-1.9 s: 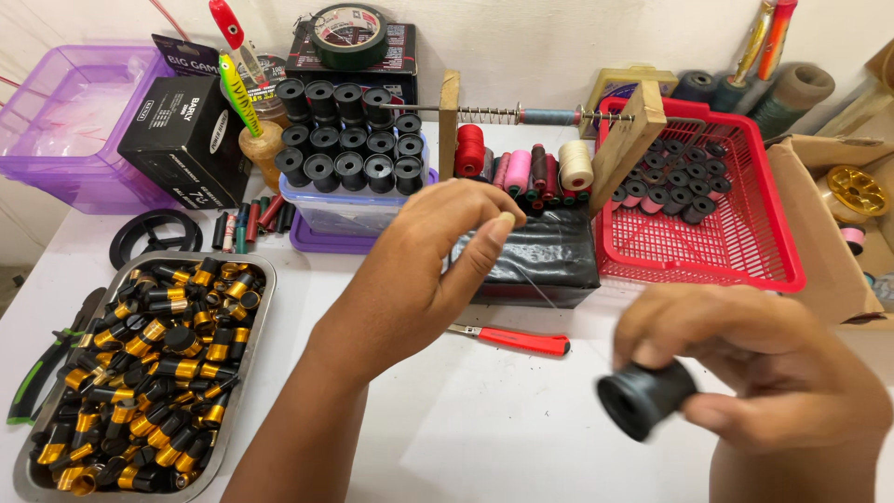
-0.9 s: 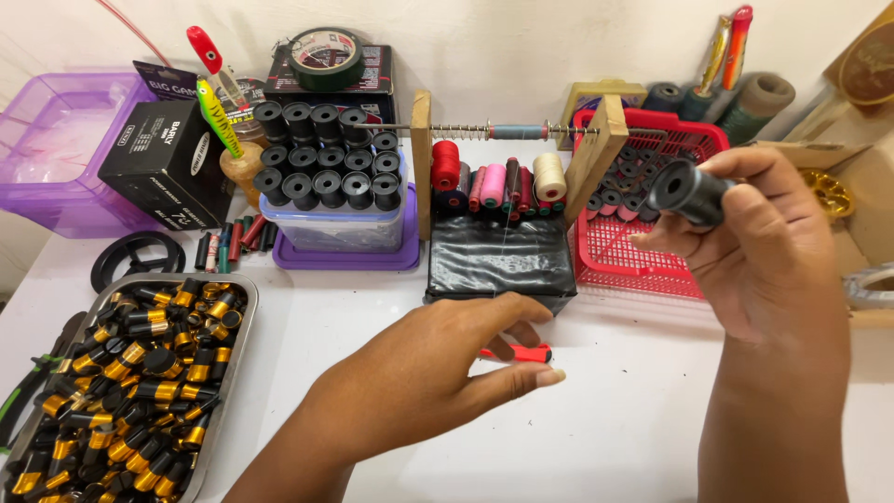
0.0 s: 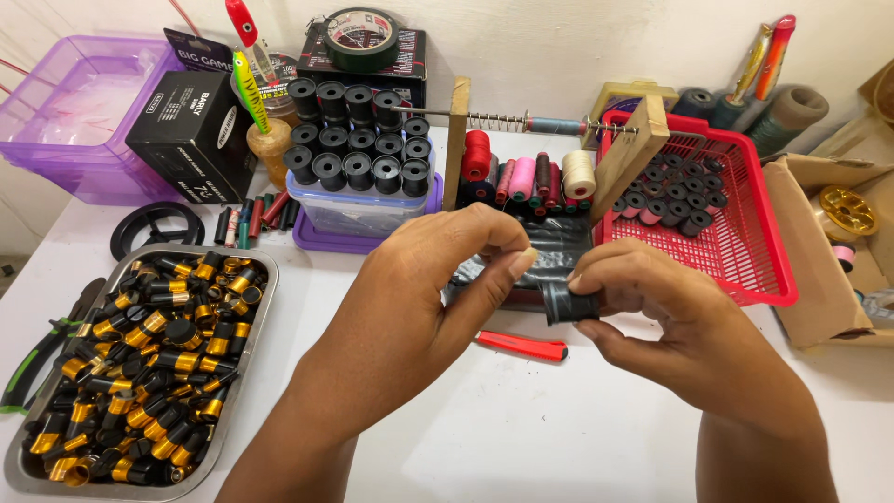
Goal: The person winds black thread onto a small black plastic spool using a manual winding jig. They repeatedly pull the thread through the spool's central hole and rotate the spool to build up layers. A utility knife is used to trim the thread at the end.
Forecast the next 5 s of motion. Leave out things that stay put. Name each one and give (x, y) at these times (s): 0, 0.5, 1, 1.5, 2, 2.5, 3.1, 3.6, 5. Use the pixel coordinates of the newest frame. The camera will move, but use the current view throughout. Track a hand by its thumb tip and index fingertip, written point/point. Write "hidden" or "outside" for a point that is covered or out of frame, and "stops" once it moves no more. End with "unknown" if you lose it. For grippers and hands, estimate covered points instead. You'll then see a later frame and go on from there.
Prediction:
black plastic spool: (570, 300) (584, 308) (597, 301) (636, 256) (616, 233) (644, 224) (644, 213) (584, 249) (575, 276)
thin dark thread: (538, 270) (548, 262) (566, 261) (595, 253) (583, 230) (595, 235) (602, 245) (567, 240) (560, 247)
left hand: (524, 261)/(519, 265) (533, 237)/(527, 247) (552, 252)/(545, 262) (579, 265)/(582, 259) (565, 239)/(583, 232) (572, 246)/(567, 265) (594, 275)/(583, 289) (563, 253)/(557, 255) (555, 240)/(544, 253)
right hand: (579, 333)/(575, 294) (604, 339)/(599, 314) (622, 329)/(616, 311) (650, 291)/(672, 258) (615, 267)/(646, 230) (680, 232)/(675, 211) (688, 207)/(666, 202) (610, 258)/(607, 234) (589, 300)/(579, 263)

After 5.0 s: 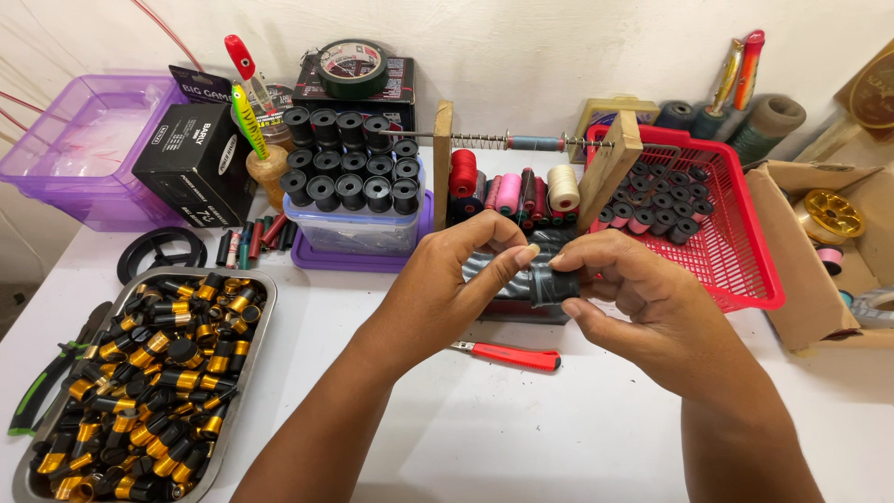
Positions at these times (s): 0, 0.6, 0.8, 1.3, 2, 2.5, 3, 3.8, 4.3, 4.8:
black plastic spool: (555, 285) (568, 275) (571, 266) (622, 278) (783, 215) (674, 199) (540, 278) (545, 327) (670, 298) (703, 187)
thin dark thread: (538, 257) (543, 252) (540, 250) (534, 252) (526, 253) (517, 281) (504, 256) (496, 265) (552, 253) (624, 263)
left hand: (530, 251)/(523, 263) (531, 253)/(529, 256) (531, 264)/(550, 243) (561, 309)/(557, 244) (564, 368)/(559, 313) (557, 371)/(545, 372) (471, 255)/(471, 255) (467, 210)/(463, 217) (512, 238)/(502, 248) (558, 295)/(542, 300)
right hand: (569, 307)/(558, 272) (595, 295)/(570, 251) (595, 287)/(573, 244) (654, 285)/(633, 253) (841, 231)/(815, 193) (715, 196)/(701, 189) (552, 292)/(546, 270) (565, 351)/(552, 324) (712, 320)/(708, 273) (741, 195)/(731, 177)

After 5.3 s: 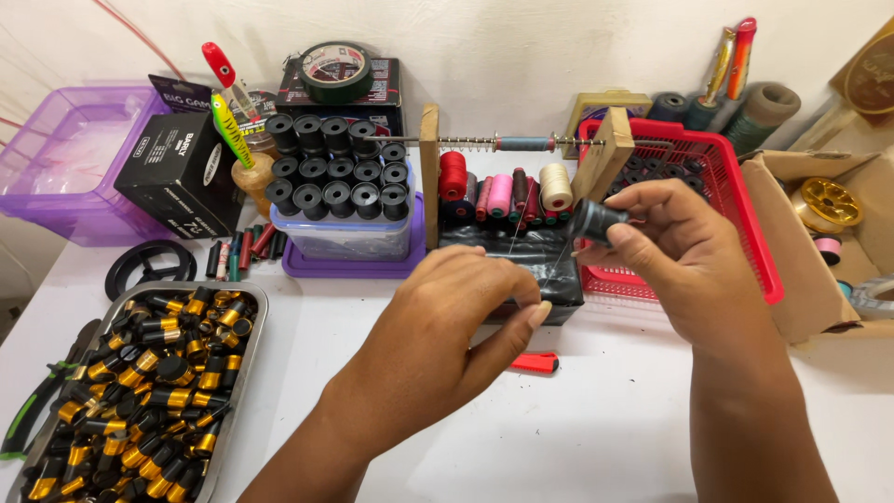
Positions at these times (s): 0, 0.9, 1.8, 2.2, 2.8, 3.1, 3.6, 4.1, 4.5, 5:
black plastic spool: (599, 222) (542, 304) (570, 309) (619, 265) (567, 247) (546, 278) (521, 312) (515, 304) (489, 310) (482, 318)
thin dark thread: (556, 265) (507, 263) (530, 268) (563, 264) (545, 258) (531, 261) (519, 251) (526, 247) (506, 248) (503, 246)
left hand: (538, 311)/(527, 314) (484, 237)/(477, 237) (509, 254)/(506, 266) (535, 267)/(531, 284) (540, 276)/(532, 276) (524, 266)/(520, 263) (499, 252)/(491, 254) (479, 281)/(491, 287) (473, 299)/(493, 293) (469, 301)/(491, 314)
right hand: (615, 232)/(615, 207) (560, 330)/(542, 286) (591, 335)/(582, 295) (657, 286)/(644, 242) (584, 262)/(583, 236) (563, 291)/(556, 262) (537, 336)/(534, 304) (507, 335)/(546, 318) (477, 344)/(506, 327) (501, 293)/(485, 269)

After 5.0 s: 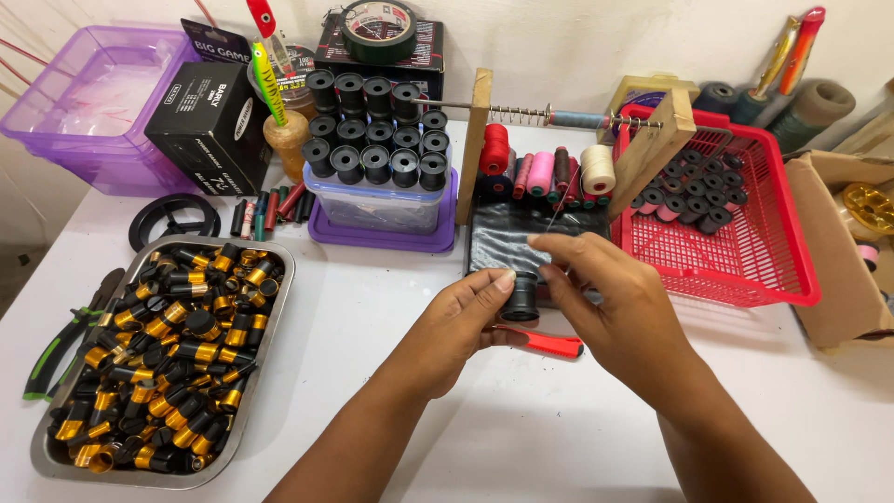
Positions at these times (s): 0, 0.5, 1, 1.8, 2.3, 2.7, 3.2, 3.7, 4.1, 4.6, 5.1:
black plastic spool: (520, 296) (513, 295) (517, 291) (472, 262) (452, 259) (443, 254) (435, 255) (447, 260) (459, 267) stops
red utility knife: (538, 341) (538, 341) (538, 341) (511, 342) (589, 331) (593, 274) (520, 235) (547, 229) (492, 279) stops
thin dark thread: (552, 224) (569, 223) (566, 217) (517, 210) (490, 207) (476, 208) (467, 210) (515, 202) stops
left hand: (509, 279)/(529, 294) (502, 278)/(528, 287) (500, 278)/(528, 277) (448, 250)/(490, 235) (427, 246)/(468, 231) (432, 241)/(464, 226) (411, 240)/(454, 218) (416, 246)/(464, 240) (429, 249)/(476, 245) (434, 254)/(480, 250) (437, 256)/(482, 259)
right hand: (546, 272)/(531, 246) (554, 280)/(549, 283) (545, 293)/(541, 255) (528, 356)/(535, 347) (595, 350)/(581, 339) (573, 272)/(551, 259) (498, 233)/(485, 199) (555, 235)/(541, 212) (496, 295)/(502, 294) stops

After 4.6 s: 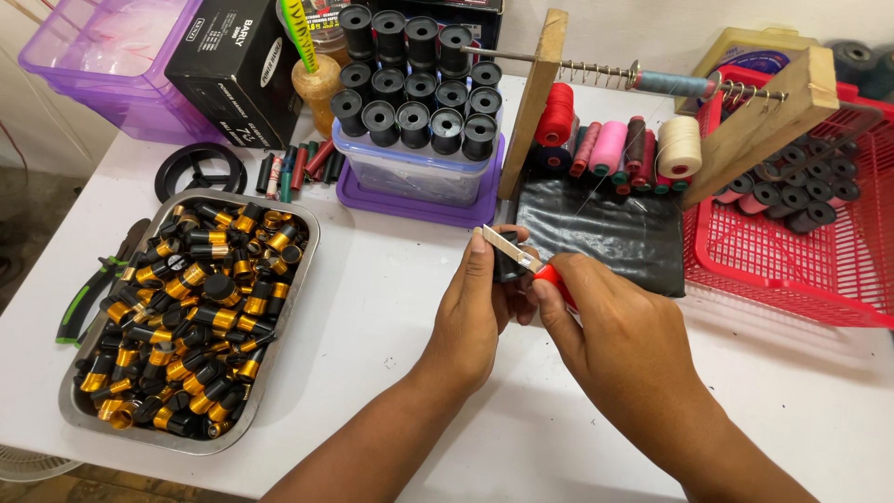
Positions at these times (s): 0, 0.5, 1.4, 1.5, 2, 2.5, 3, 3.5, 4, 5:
black plastic spool: (507, 258) (507, 259) (511, 265) (511, 265) (540, 289) (509, 265) (510, 264) (515, 269) stops
red utility knife: (543, 275) (541, 276) (536, 275) (536, 275) (568, 238) (651, 214) (606, 241) (542, 295) (583, 268) (559, 280)
left hand: (474, 237)/(528, 236) (478, 240)/(528, 246) (479, 246)/(529, 252) (480, 247)/(530, 252) (519, 270)/(563, 282) (475, 242)/(527, 255) (482, 245)/(528, 254) (490, 242)/(534, 276) (485, 239)/(533, 259) (488, 242)/(544, 258)
right hand: (542, 289)/(557, 290) (541, 288)/(556, 292) (536, 285)/(553, 291) (536, 284)/(552, 293) (566, 251)/(581, 259) (656, 224)/(644, 237) (604, 250)/(602, 259) (534, 310)/(522, 242) (577, 276)/(590, 286) (553, 291)/(575, 302)

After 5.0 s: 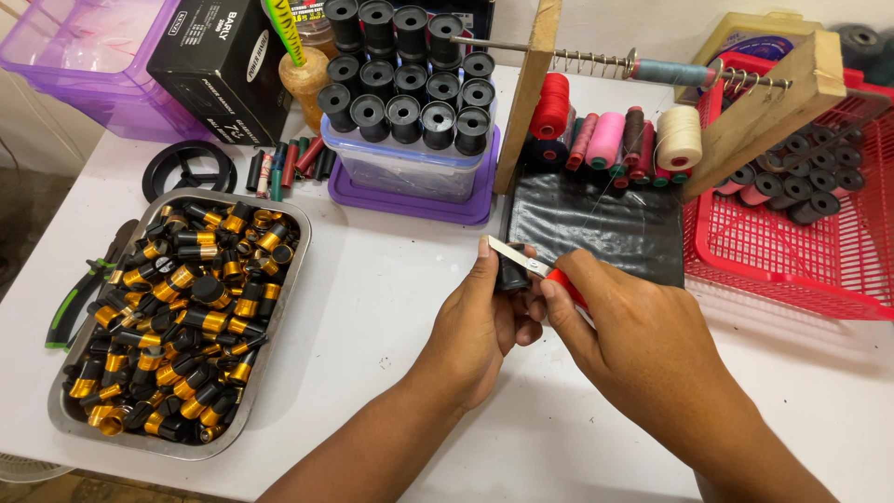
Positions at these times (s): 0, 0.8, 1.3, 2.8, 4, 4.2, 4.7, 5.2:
black plastic spool: (511, 270) (517, 276) (524, 277) (494, 261) (477, 260) (455, 250) (487, 268) (534, 299)
red utility knife: (556, 278) (576, 244) (686, 259) (624, 338) (691, 390) (691, 390) (726, 361) (785, 384)
left hand: (482, 240)/(541, 254) (487, 248)/(538, 267) (497, 252)/(542, 268) (460, 240)/(519, 247) (439, 256)/(499, 234) (411, 243)/(476, 219) (447, 259)/(512, 242) (492, 289)/(554, 267)
right hand: (549, 289)/(572, 300) (569, 254)/(585, 264) (643, 268)/(651, 245) (612, 345)/(612, 340) (532, 301)/(567, 270) (631, 346)/(636, 320) (740, 384)/(739, 361) (584, 386)/(618, 331)

